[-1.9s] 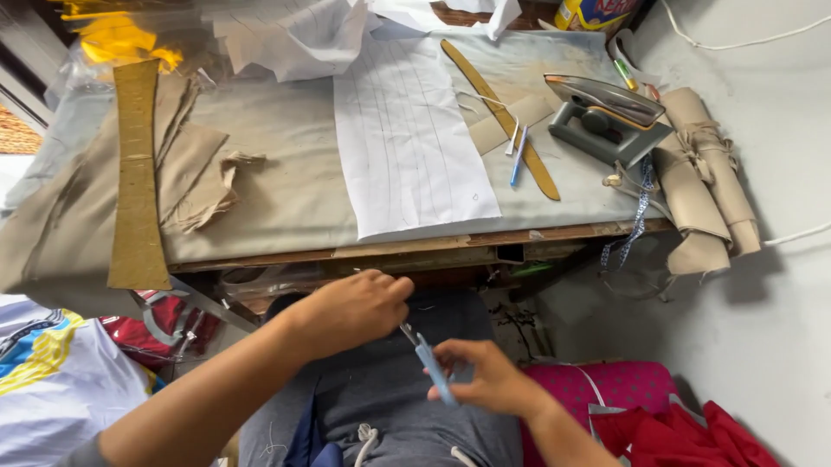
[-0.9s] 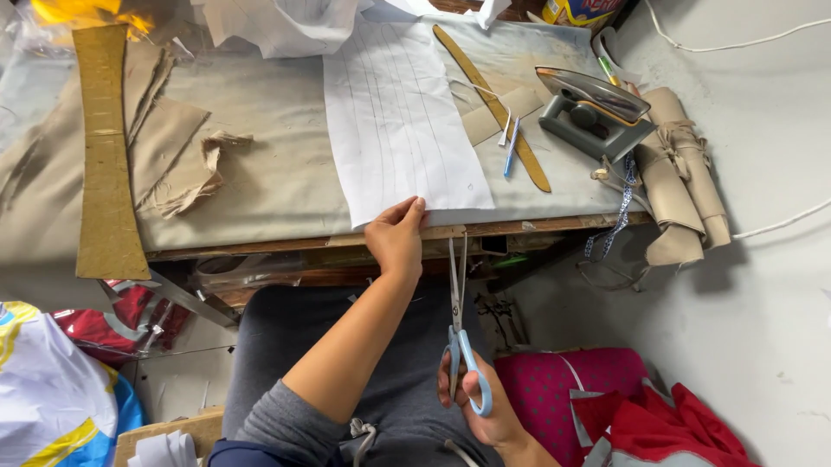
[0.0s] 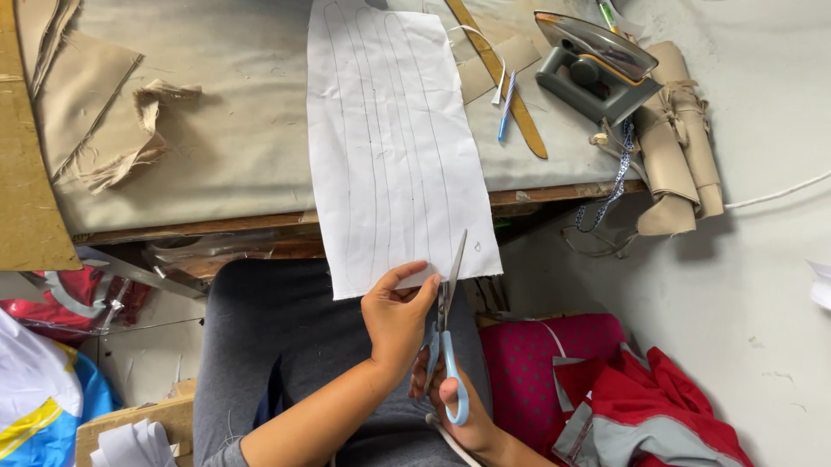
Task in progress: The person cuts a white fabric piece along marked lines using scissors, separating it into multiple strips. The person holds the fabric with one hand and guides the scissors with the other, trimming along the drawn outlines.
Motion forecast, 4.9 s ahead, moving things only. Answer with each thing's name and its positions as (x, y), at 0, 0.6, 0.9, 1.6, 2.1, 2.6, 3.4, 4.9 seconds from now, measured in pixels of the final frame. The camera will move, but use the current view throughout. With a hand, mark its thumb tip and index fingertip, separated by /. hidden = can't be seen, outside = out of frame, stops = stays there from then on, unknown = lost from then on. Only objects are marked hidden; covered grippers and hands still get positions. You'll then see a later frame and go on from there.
scissors with light blue handles: (443, 327) (442, 328) (440, 331) (444, 334) (450, 336) (452, 330) (451, 323) (452, 297)
white fabric piece with marked lines: (397, 153) (398, 157) (397, 156) (397, 157) (399, 162) (399, 167) (394, 176) (385, 190)
left hand: (437, 275)/(428, 265) (440, 279)/(431, 269) (440, 279)/(429, 268) (437, 279)/(423, 257) (440, 287)/(423, 264) (441, 295)/(424, 273) (434, 310)/(420, 285) (429, 336)/(413, 307)
right hand: (453, 376)/(415, 360) (446, 385)/(410, 367) (439, 387)/(413, 372) (437, 387)/(423, 382) (446, 386)/(434, 385) (455, 380)/(437, 380) (452, 368)/(440, 371) (447, 330)/(443, 344)

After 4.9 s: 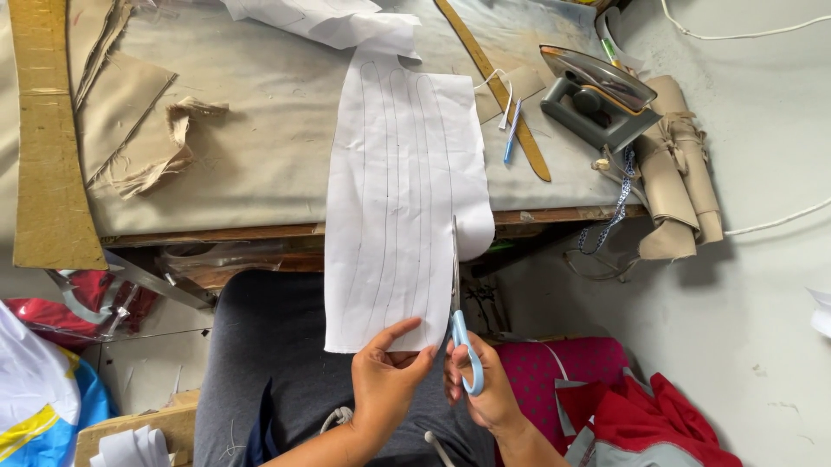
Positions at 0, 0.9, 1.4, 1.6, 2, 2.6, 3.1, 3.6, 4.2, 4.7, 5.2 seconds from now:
scissors with light blue handles: (458, 311) (461, 295) (464, 284) (463, 278) (463, 267) (466, 254) (468, 239) (470, 226) (478, 211) (480, 197) (482, 186)
white fabric piece with marked lines: (400, 205) (399, 214) (399, 216) (399, 219) (398, 223) (399, 229) (398, 231) (397, 234) stops
left hand: (436, 348)/(421, 319) (432, 363)/(419, 334) (432, 365)/(418, 335) (431, 369)/(417, 339) (432, 376)/(418, 344) (432, 383)/(420, 353) (434, 387)/(422, 356) (434, 393)/(421, 360) (435, 398)/(419, 361) (431, 399)/(416, 365) (426, 396)/(413, 364)
right hand: (453, 344)/(448, 357) (458, 324)/(450, 337) (453, 322)/(458, 328) (457, 315)/(457, 323) (453, 303)/(457, 314) (471, 273)/(454, 294) (475, 256)/(460, 279) (479, 239)/(468, 266) (478, 241)/(480, 250) (482, 214)/(483, 233) (489, 220)/(482, 219)

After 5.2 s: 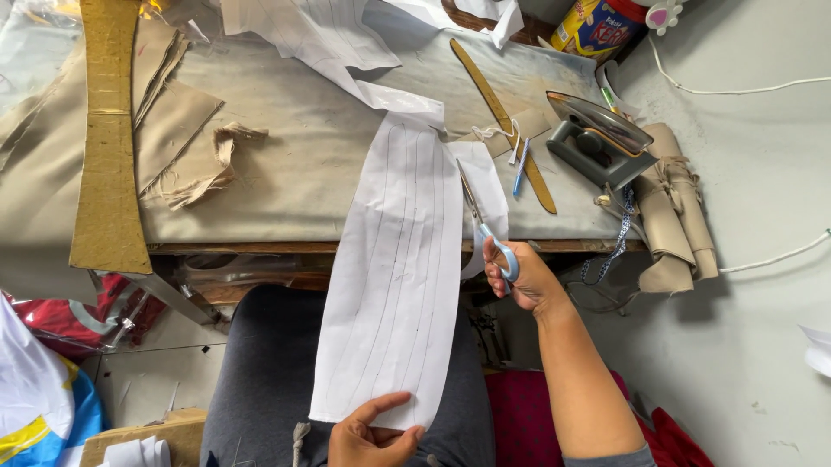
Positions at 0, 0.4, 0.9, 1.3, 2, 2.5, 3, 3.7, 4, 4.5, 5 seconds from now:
scissors with light blue handles: (483, 226) (483, 222) (480, 217) (481, 209) (486, 207) (495, 323) outside (499, 462) (495, 457) outside outside
white fabric piece with marked lines: (396, 271) (392, 274) (388, 277) (387, 278) (373, 281) (387, 280) (414, 257) (419, 265) (421, 265) (428, 271) (431, 278)
left hand: (424, 430)/(411, 397) (414, 437)/(403, 405) (408, 444)/(396, 410) (408, 448)/(393, 412) (369, 445)/(362, 403) (378, 417)/(389, 386) (482, 367)/(473, 333) (482, 395)/(463, 351) (481, 400)/(461, 354) (457, 416)/(448, 390) (462, 428)/(450, 382)
right hand: (489, 258)/(483, 256) (491, 253)/(485, 251) (479, 230)/(478, 240) (481, 228)/(476, 231) (496, 229)/(489, 235) (480, 363)/(478, 361) outside outside outside outside outside

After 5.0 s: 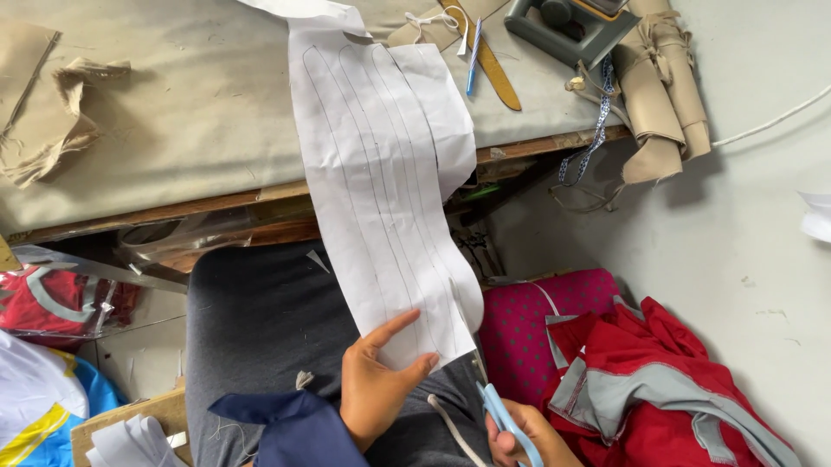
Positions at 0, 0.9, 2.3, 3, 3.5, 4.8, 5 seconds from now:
scissors with light blue handles: (487, 385) (461, 360) (438, 310) (434, 287) (430, 267) (400, 196) (395, 183)
white fabric piece with marked lines: (382, 208) (371, 218) (363, 242) (362, 258) (361, 262) (348, 253) (349, 257)
left hand: (436, 355)/(419, 313) (427, 377)/(409, 325) (414, 406)/(403, 349) (407, 420)/(402, 361) (406, 426)/(400, 364) (396, 422)/(387, 357) (397, 424)/(390, 356)
right hand: (496, 433)/(496, 437) (476, 399)/(457, 410) (450, 344)/(426, 351) (439, 320)/(437, 332) (436, 301)/(436, 314) (403, 219)/(411, 236) (401, 197)/(411, 226)

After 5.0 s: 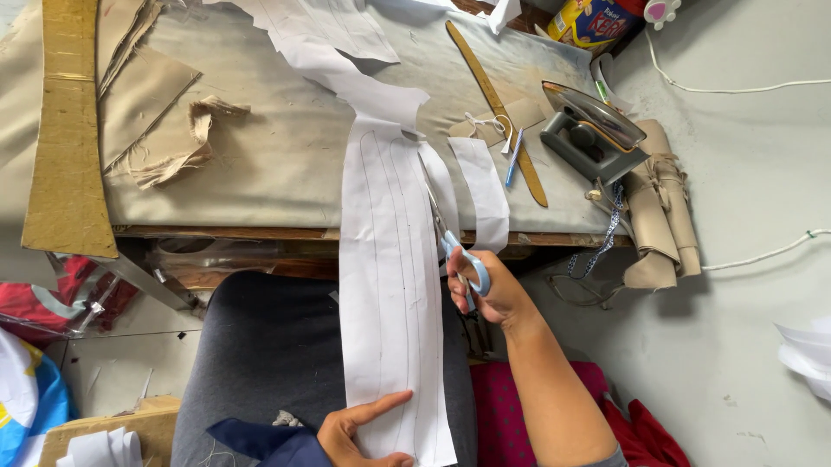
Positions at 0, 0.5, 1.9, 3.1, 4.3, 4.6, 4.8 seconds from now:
scissors with light blue handles: (447, 236) (436, 210) (462, 149) hidden (479, 441) stops
white fabric piece with marked lines: (391, 292) (383, 286) (367, 281) (388, 236) (393, 271) (400, 275) (408, 286)
narrow white fabric strip: (443, 192) (443, 192) (446, 217) (474, 186) stops
left hand: (411, 462)/(410, 394) (406, 455)/(401, 389) (394, 436)/(383, 374) (462, 341)/(450, 279) (470, 421)/(428, 326) (462, 453)/(429, 347) (459, 466)/(427, 353)
right hand: (451, 248)/(450, 275) (432, 223)/(439, 244) (436, 205)/(459, 182) unknown

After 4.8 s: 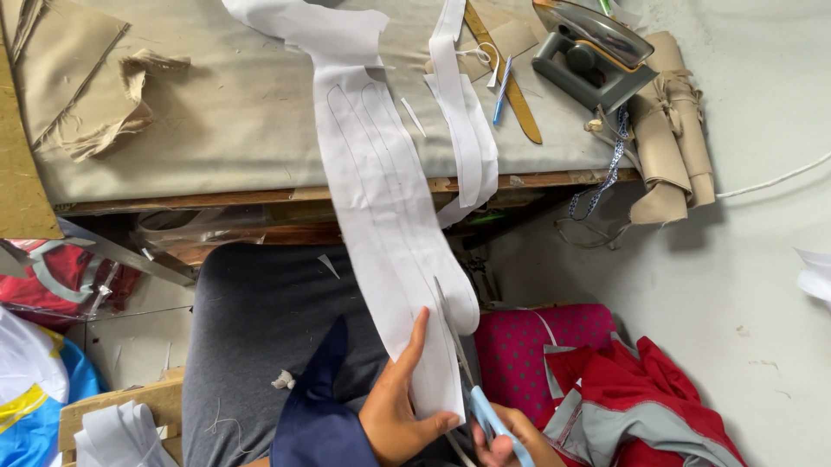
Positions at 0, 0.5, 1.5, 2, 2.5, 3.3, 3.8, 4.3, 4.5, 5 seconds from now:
scissors with light blue handles: (473, 385) (455, 361) (429, 315) (428, 295) (427, 275) (413, 231) (393, 184) (400, 195) (425, 202) (460, 141)
white fabric piece with marked lines: (392, 240) (386, 254) (374, 271) (382, 269) (386, 264) (388, 266) (385, 267) (349, 269) (305, 275) (307, 209)
left hand: (456, 414)/(417, 307) (445, 429)/(414, 319) (428, 456)/(408, 338) (421, 418)/(415, 351) (375, 384)/(409, 351) (384, 376)/(416, 349) (377, 378)/(410, 352) (372, 400)/(367, 338) (352, 414)/(330, 319) (337, 260)/(317, 220)
right hand: (504, 438)/(477, 441) (475, 408)/(460, 419) (437, 355)/(441, 367) (432, 330)/(436, 346) (429, 317)/(445, 328) (412, 261)/(434, 281) (406, 219)/(402, 224) (401, 217)/(417, 240) (448, 233)/(452, 247) (493, 173)/(484, 170)

